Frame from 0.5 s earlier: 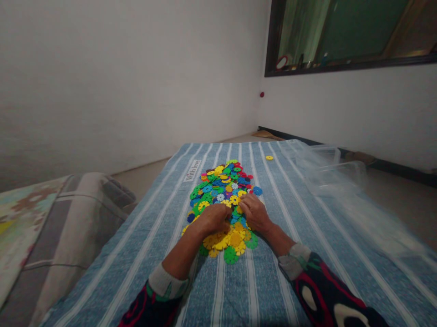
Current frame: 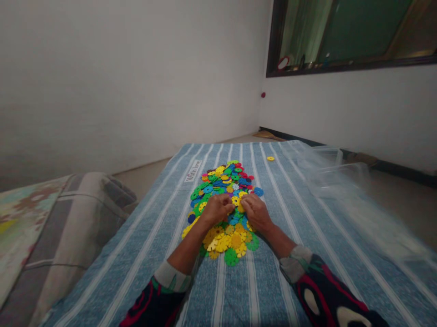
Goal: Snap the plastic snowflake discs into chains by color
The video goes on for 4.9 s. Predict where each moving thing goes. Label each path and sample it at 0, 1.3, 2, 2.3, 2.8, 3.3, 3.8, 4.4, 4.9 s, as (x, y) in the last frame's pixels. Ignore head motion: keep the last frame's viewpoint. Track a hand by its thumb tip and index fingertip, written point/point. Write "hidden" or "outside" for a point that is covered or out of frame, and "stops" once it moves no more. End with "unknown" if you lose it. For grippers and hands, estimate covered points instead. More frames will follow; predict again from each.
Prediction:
left hand: (234, 207)/(232, 210) (237, 200)/(235, 197) (237, 201)/(234, 198) (238, 201)/(235, 198) (238, 201)/(236, 198) (238, 202)/(238, 198) (244, 206)/(242, 199) (240, 202)/(238, 197) (239, 202)/(238, 196)
right hand: (242, 201)/(241, 208) (235, 237)/(237, 223) (238, 224)/(241, 219) (238, 223)/(241, 222) (240, 222)/(242, 219) (241, 204)/(243, 206) (243, 200)/(244, 204) (243, 218)/(244, 218) (239, 237)/(240, 229)

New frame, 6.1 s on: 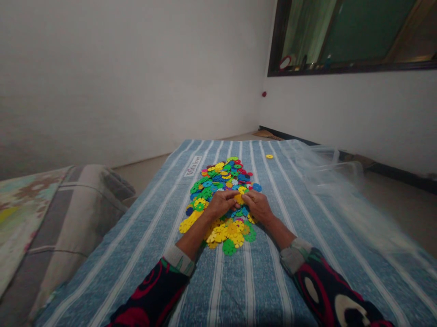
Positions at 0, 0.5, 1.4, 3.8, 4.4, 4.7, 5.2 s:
small amber snowflake disc: (239, 198) (240, 199) (234, 191) hidden (261, 153) stops
left hand: (240, 202)/(242, 195) (240, 206)/(245, 199) (239, 197)/(237, 188) (199, 177)/(196, 179) (206, 179)/(207, 180) (215, 182)/(216, 182) (231, 193)/(234, 192)
right hand: (243, 195)/(243, 203) (243, 195)/(242, 202) (237, 200)/(236, 197) unknown

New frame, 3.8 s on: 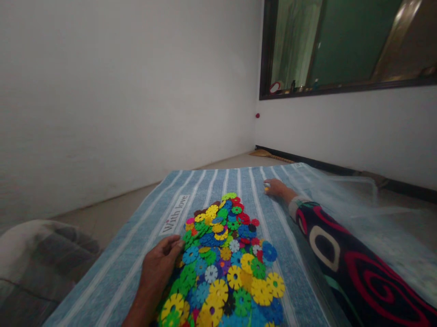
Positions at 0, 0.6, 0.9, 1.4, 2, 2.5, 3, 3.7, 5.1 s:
yellow snowflake disc: hidden hidden hidden hidden (257, 268) (256, 274) (265, 257) (268, 257) (251, 279)
left hand: (184, 241)/(181, 240) (195, 244)/(196, 243) (208, 248)/(211, 245) (235, 269)/(239, 263) (240, 270)/(242, 267) (241, 267)/(243, 271) (242, 275)/(243, 267) (240, 276)/(240, 264) (245, 263)/(245, 266)

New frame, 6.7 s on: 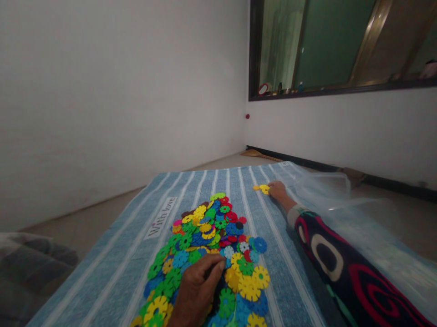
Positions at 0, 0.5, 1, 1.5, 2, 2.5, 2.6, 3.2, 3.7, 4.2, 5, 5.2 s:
left hand: (224, 263)/(227, 267) (224, 263)/(229, 267) (228, 269)/(232, 274) (231, 279)/(233, 280) (237, 282)/(234, 282) (234, 284)/(236, 283) (234, 284)/(236, 284) (234, 285)/(236, 282) (232, 284)/(236, 277) (231, 283)/(235, 275) (233, 278)/(236, 283) (232, 277)/(235, 282)
right hand: (271, 193)/(267, 188) (273, 193)/(269, 187) (273, 214)/(268, 209) (268, 248)/(264, 246) (267, 256)/(262, 252) (267, 255)/(263, 253) (267, 256)/(262, 254) (266, 257)/(263, 256) (264, 257)/(262, 257) (261, 264)/(258, 264) (259, 270)/(256, 271) (258, 271)/(256, 272)

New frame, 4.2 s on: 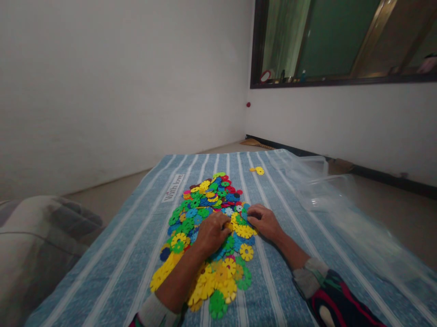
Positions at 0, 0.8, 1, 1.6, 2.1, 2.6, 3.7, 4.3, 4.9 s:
yellow snowflake disc: hidden (234, 219) (233, 220) (231, 219) (231, 219) (231, 218) (235, 221) (235, 219) (258, 168)
left hand: (227, 230)/(230, 226) (228, 226)/(230, 230) (228, 225)/(230, 229) (223, 220)/(227, 218) (223, 220)/(227, 217) (223, 218)/(227, 215) (235, 224)/(235, 219) (237, 225)/(238, 225) (203, 206)/(204, 207)
right hand: (250, 219)/(247, 219) (247, 222)/(245, 222) (247, 222)/(245, 223) (247, 222)/(245, 223) (247, 223)/(245, 223) (247, 223)/(246, 223) (239, 224)/(237, 224) (237, 224)/(235, 226) (257, 170)/(255, 170)

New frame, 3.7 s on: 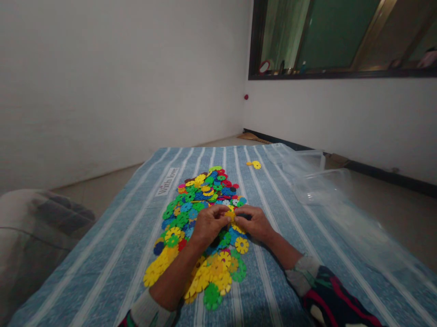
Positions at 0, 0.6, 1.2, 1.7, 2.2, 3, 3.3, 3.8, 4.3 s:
yellow snowflake disc: (230, 215) (230, 213) (254, 163) (251, 165) (251, 164) (255, 166) stops
left hand: (230, 218)/(230, 213) (232, 219)/(232, 219) (197, 201)/(198, 202) (193, 202)/(194, 203) (193, 202)/(194, 203) (200, 204)/(203, 207) (204, 207)/(206, 210) (195, 203)/(198, 202) (202, 209)/(202, 208)
right hand: (234, 218)/(232, 218) (232, 218)/(230, 220) (253, 164)/(251, 165) (251, 165)/(249, 165) (253, 164)/(250, 163) (242, 202)/(239, 203) (240, 209)/(236, 210) stops

